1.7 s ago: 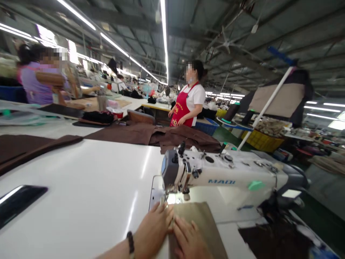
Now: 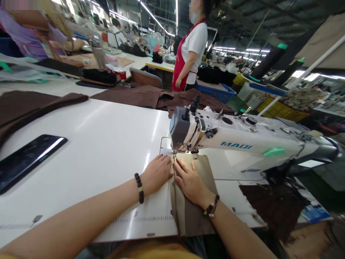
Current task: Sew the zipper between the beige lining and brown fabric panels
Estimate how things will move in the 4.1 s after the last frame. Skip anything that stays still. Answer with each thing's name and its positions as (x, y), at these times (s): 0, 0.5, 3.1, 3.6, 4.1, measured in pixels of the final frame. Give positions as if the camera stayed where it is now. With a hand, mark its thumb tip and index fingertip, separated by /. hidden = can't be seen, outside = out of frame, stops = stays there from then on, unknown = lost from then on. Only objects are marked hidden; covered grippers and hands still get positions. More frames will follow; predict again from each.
left hand: (173, 174)/(171, 167) (180, 242)/(185, 226) unknown

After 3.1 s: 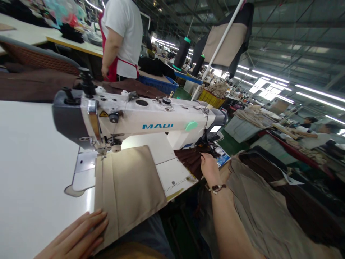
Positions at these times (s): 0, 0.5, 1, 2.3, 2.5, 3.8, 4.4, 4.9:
beige lining fabric panel: hidden hidden hidden (126, 192) (127, 191) (128, 206) (131, 198) (131, 193)
dark brown zipper: hidden hidden hidden (104, 205) (106, 204) (104, 220) (109, 213) (110, 206)
right hand: (203, 156)/(201, 152) (192, 153)/(189, 155) (189, 153)/(188, 157) (109, 191)/(100, 194) (107, 186)/(108, 186) (110, 194)/(101, 182) (112, 188)/(103, 176) (111, 182)/(103, 171)

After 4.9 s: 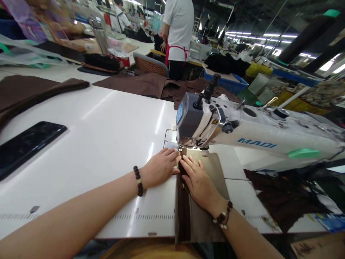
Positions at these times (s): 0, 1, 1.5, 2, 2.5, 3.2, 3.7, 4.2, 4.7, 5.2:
left hand: (180, 171)/(182, 158) (182, 254)/(188, 244) (182, 253)/(185, 244) (180, 255)/(184, 244) (178, 258)/(182, 245) (181, 253)/(179, 240) unknown

